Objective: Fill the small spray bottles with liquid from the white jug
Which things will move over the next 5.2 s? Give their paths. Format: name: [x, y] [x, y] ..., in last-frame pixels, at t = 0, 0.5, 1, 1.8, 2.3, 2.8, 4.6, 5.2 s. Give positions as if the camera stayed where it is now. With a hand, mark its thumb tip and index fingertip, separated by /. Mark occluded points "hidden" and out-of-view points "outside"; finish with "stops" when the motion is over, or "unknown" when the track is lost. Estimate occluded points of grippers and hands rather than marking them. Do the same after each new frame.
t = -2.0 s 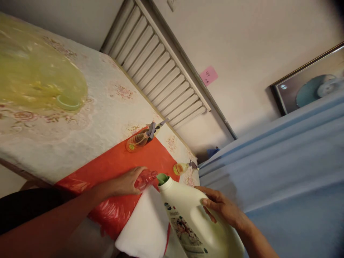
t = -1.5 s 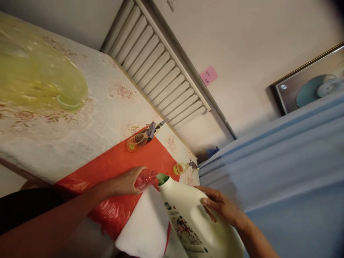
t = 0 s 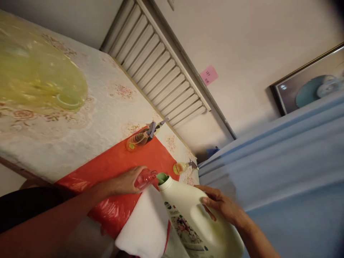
white detergent jug: [193, 219] [194, 219] [194, 219] [195, 219] [195, 219] [195, 219] [186, 185] [169, 156]
pink spray bottle: [144, 178] [144, 179] [143, 179] [144, 179] [144, 179] [144, 179] [145, 180] [146, 189]
right hand: [201, 198]/[191, 191] [201, 198]/[191, 191] [201, 199]/[191, 191] [201, 198]/[191, 190] [201, 199]/[191, 191] [201, 198]/[191, 191] [201, 188]/[200, 182] [184, 160]/[184, 154]

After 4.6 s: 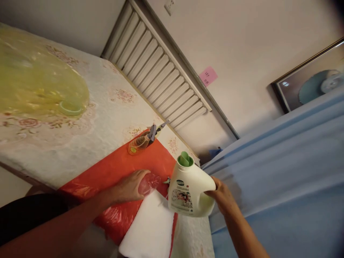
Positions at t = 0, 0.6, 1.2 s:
white detergent jug: [189, 188] [171, 159] [137, 156]
pink spray bottle: [148, 184] [148, 193] [147, 195]
left hand: [148, 193]/[151, 173] [147, 202]/[153, 181] [145, 203]/[152, 181]
right hand: [205, 191]/[203, 185] [186, 163]/[186, 156] [155, 158]/[155, 151]

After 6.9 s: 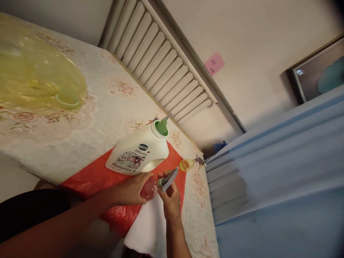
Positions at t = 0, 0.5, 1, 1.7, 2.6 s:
gray trigger spray head: [169, 180] [169, 179] [169, 180] [167, 177] [161, 172]
right hand: [158, 186]/[162, 176] [159, 186]/[162, 176] [160, 184]/[160, 178] [172, 203]/[169, 198] [178, 208]/[173, 208]

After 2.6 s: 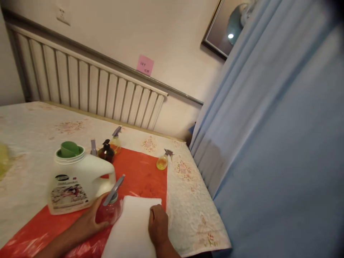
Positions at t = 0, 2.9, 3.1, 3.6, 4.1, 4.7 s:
pink spray bottle: [109, 211] [153, 158] stops
gray trigger spray head: [114, 191] [156, 145] stops
left hand: [106, 217]/[110, 193] [148, 172]/[147, 168] [137, 192]/[137, 190] [116, 238]/[126, 224] [139, 230]/[147, 214] [139, 232]/[147, 215]

